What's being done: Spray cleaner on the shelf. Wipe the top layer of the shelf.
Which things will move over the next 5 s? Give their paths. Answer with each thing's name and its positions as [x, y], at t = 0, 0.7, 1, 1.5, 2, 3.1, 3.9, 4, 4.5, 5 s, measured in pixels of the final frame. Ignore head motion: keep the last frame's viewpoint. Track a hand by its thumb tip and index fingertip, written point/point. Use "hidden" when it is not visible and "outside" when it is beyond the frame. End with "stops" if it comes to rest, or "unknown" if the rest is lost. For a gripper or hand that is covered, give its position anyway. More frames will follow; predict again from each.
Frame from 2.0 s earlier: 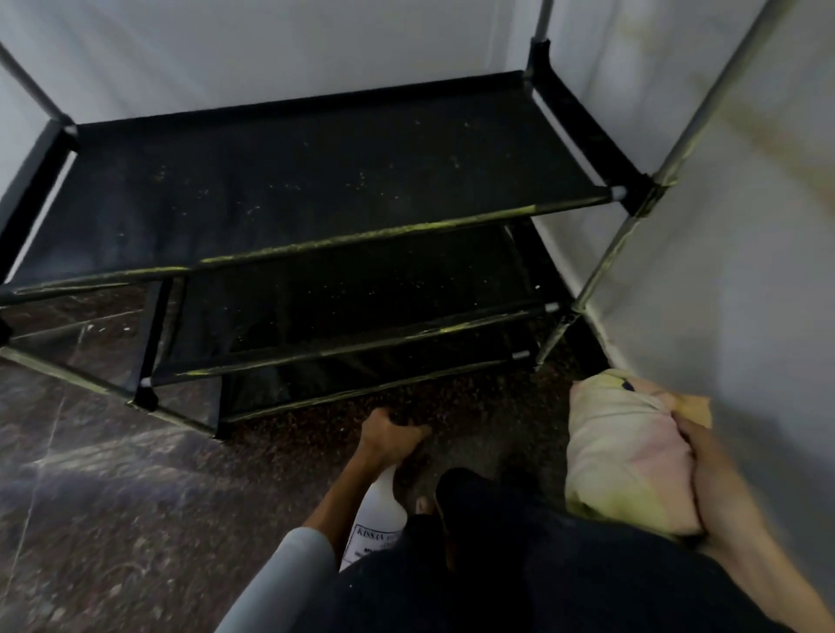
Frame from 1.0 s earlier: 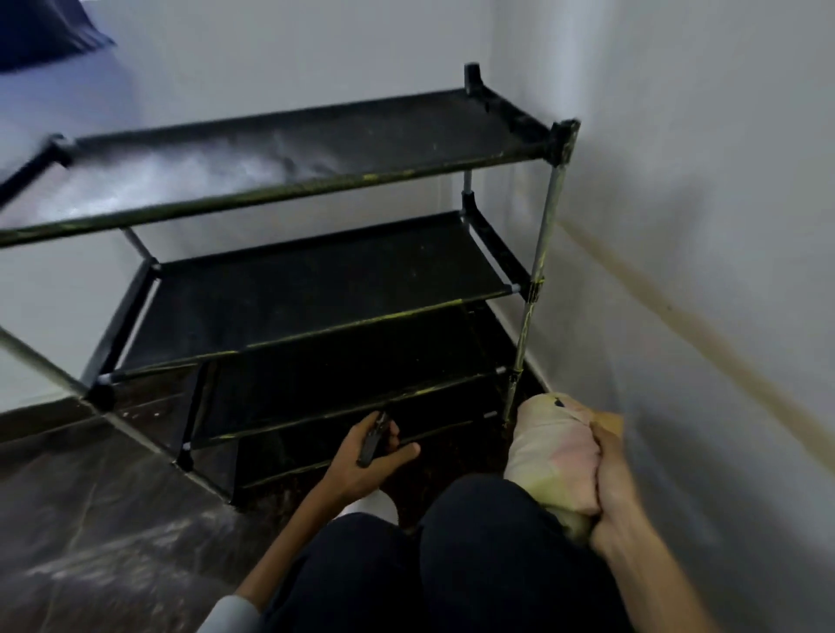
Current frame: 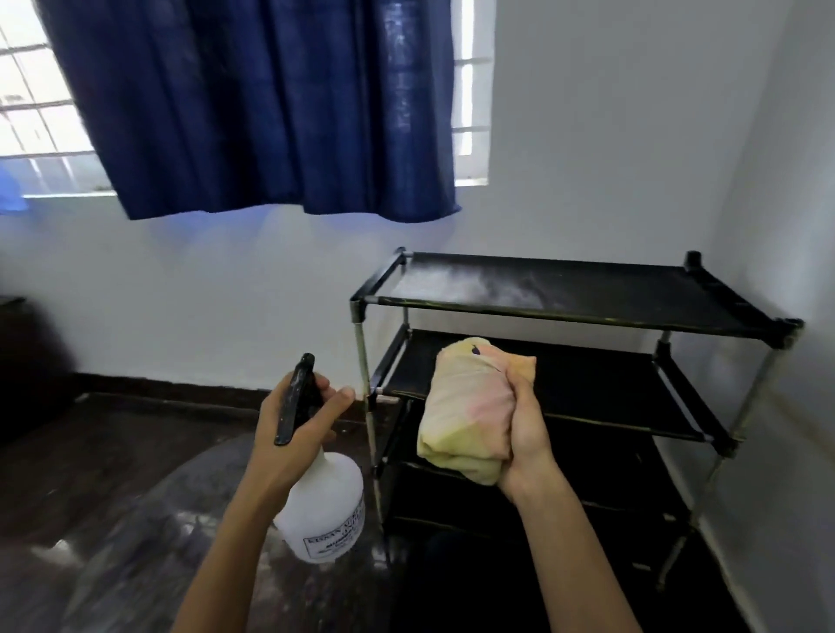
white spray bottle with black nozzle: [317, 486] outside outside outside outside hidden hidden hidden hidden hidden
yellow and pink cloth: [468, 409] outside outside outside outside [444, 314] [507, 234] [478, 237] [421, 279] [404, 277]
left hand: [348, 392]/[334, 392] outside outside outside outside [412, 303]/[363, 253] [444, 293]/[404, 258] [443, 294]/[402, 263] [432, 302]/[417, 282] [407, 310]/[382, 274]
right hand: [499, 366]/[467, 382] [150, 585]/[172, 627] outside outside outside [476, 275]/[444, 305] [507, 204]/[503, 211] [477, 213]/[473, 215] [420, 292]/[411, 285] [412, 282]/[409, 274]

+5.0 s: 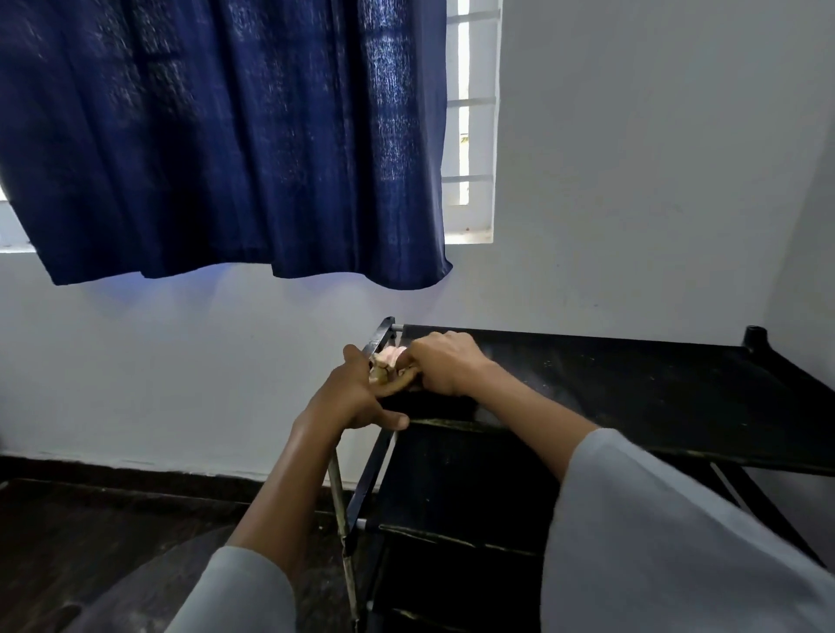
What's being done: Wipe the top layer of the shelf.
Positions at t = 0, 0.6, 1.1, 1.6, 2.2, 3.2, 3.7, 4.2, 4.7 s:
yellow and pink cloth: [394, 371] [417, 361] [455, 373] [437, 352] [423, 342] [503, 366] [547, 382] [553, 404] [629, 404]
left hand: [399, 426]/[364, 369] [408, 420]/[360, 372] [413, 413]/[371, 389] [412, 418]/[373, 389] [404, 414]/[362, 398] [406, 417]/[368, 398] [408, 417]/[364, 401] [408, 416]/[368, 393] [500, 412]/[458, 353]
right hand: [404, 380]/[400, 365] [430, 368]/[419, 344] [475, 374]/[445, 360] [438, 363]/[440, 347] [437, 352]/[431, 342] [519, 373]/[495, 362] [566, 382]/[526, 366] [600, 399]/[557, 406] [667, 426]/[612, 386]

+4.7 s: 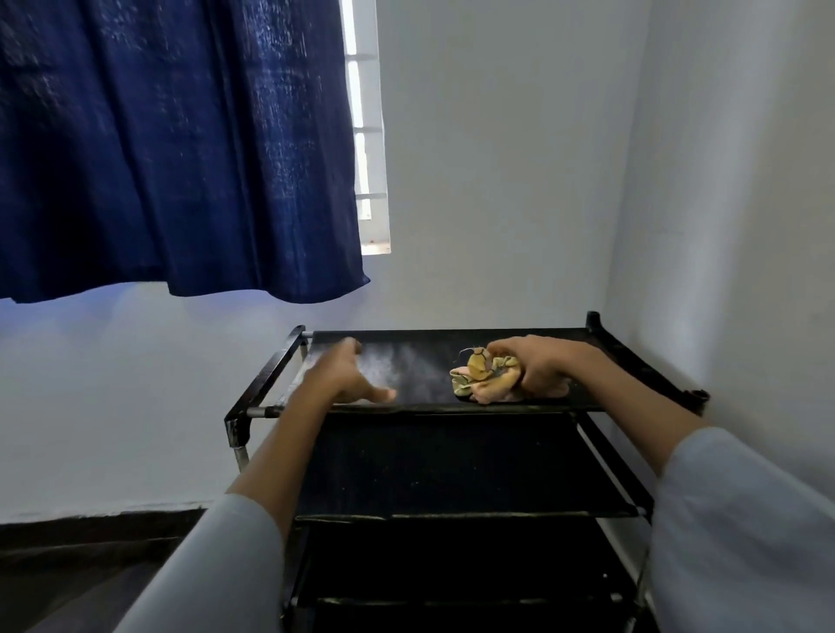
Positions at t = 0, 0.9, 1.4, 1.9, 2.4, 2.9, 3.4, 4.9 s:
yellow and pink cloth: [493, 377] [320, 344] [462, 331] [389, 340] [422, 378] [449, 339] [446, 385] [458, 379]
left hand: [390, 394]/[356, 350] [392, 395]/[352, 364] [440, 394]/[350, 375] [398, 398]/[318, 392] [389, 401]/[320, 394] [392, 409]/[322, 398] [394, 408]/[322, 392] [490, 399]/[426, 386]
right hand: [518, 390]/[482, 364] [330, 350]/[330, 338] [456, 341]/[465, 329] [402, 351]/[396, 336] [438, 380]/[409, 371] [468, 334]/[445, 339] [475, 382]/[438, 381] [478, 375]/[453, 362]

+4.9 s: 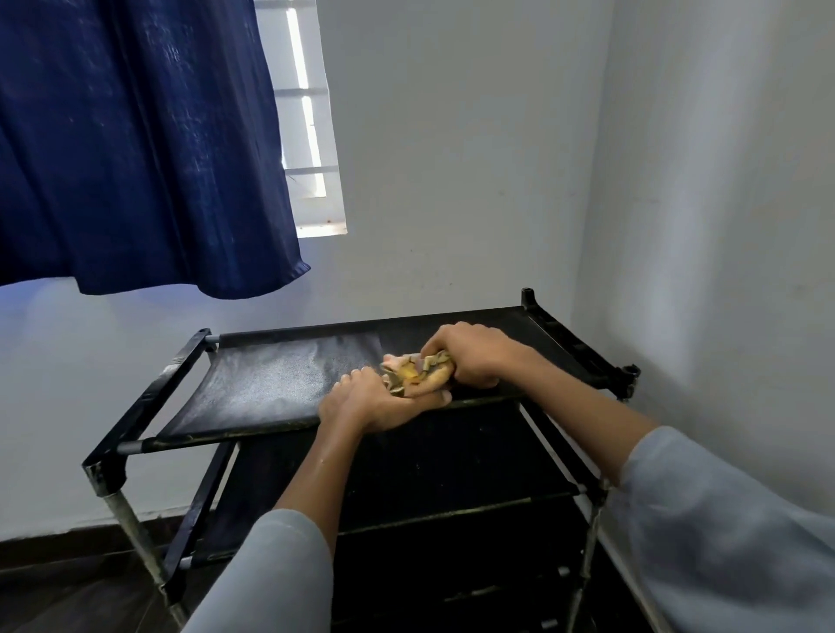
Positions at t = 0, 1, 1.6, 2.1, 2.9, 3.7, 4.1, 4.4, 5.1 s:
yellow and pink cloth: [420, 373] [487, 329] [506, 310] [499, 360] [520, 358] [524, 351] [499, 336] [438, 356] [485, 307]
left hand: [454, 396]/[388, 382] [450, 400]/[365, 368] [449, 398]/[368, 370] [451, 396]/[369, 374] [452, 397]/[373, 382] [452, 400]/[377, 386] [453, 400]/[377, 389] [454, 398]/[373, 370] [446, 407]/[356, 328]
right hand: [442, 369]/[415, 354] [491, 327]/[486, 323] [520, 306]/[506, 319] [535, 354]/[492, 351] [546, 360]/[518, 357] [545, 347]/[516, 349] [489, 334]/[497, 330] [434, 348]/[448, 352] [487, 291]/[475, 295]

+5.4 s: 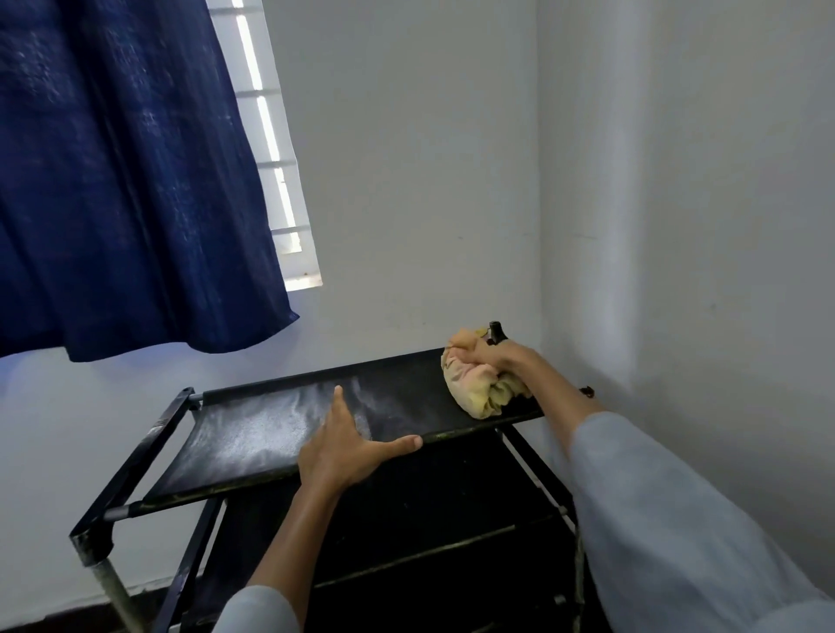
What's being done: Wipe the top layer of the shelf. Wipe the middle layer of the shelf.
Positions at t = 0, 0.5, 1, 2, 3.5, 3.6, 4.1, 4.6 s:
yellow and pink cloth: [478, 377] [512, 381] [419, 400] [440, 375] [298, 531] [292, 527] [261, 573] [258, 509]
left hand: [420, 439]/[338, 378] [423, 438]/[342, 377] [422, 436]/[328, 378] [369, 465]/[314, 400] [264, 597]/[205, 565] [263, 597]/[203, 563] [211, 534]/[249, 562] [264, 598]/[212, 567]
right hand: [456, 352]/[475, 360] [456, 379]/[463, 372] [413, 401]/[413, 385] [439, 327]/[411, 351] [288, 547]/[281, 536] [277, 538]/[269, 526] [249, 596]/[236, 586] [235, 506]/[240, 503]

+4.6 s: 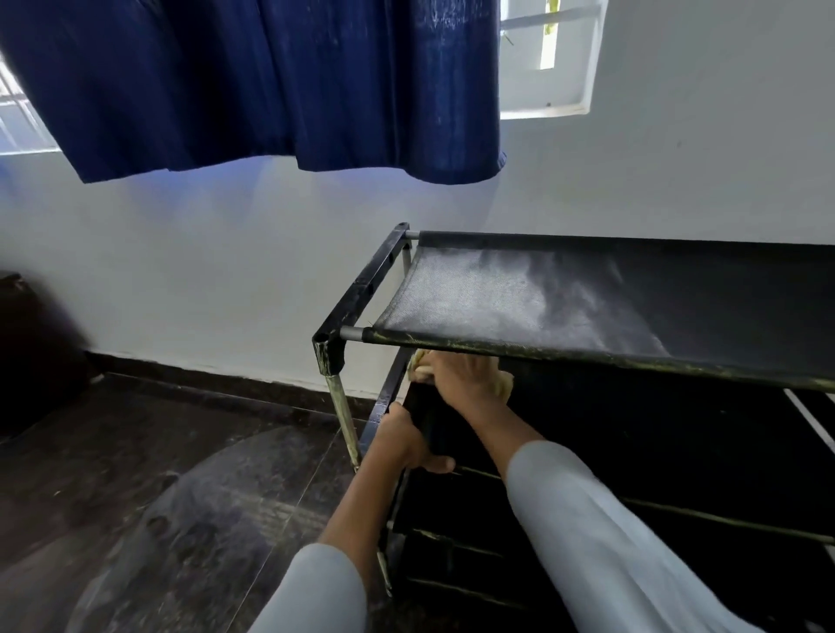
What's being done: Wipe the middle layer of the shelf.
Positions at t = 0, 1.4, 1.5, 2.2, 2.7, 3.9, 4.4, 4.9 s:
yellow and pink cloth: [450, 372] [522, 455] [569, 450] [557, 455] [493, 384] [533, 458] [536, 445] [746, 469]
left hand: [451, 460]/[402, 408] [450, 449]/[416, 419] [469, 438]/[423, 424] [458, 454]/[411, 422] [451, 459]/[408, 424] [446, 460]/[408, 426] [451, 466]/[401, 421] [580, 482]/[511, 427]
right hand: [430, 361]/[432, 359] [512, 469]/[490, 441] [555, 466]/[534, 436] [548, 465]/[533, 441] [473, 388]/[466, 371] [525, 474]/[505, 441] [527, 460]/[509, 428] [708, 463]/[709, 439]

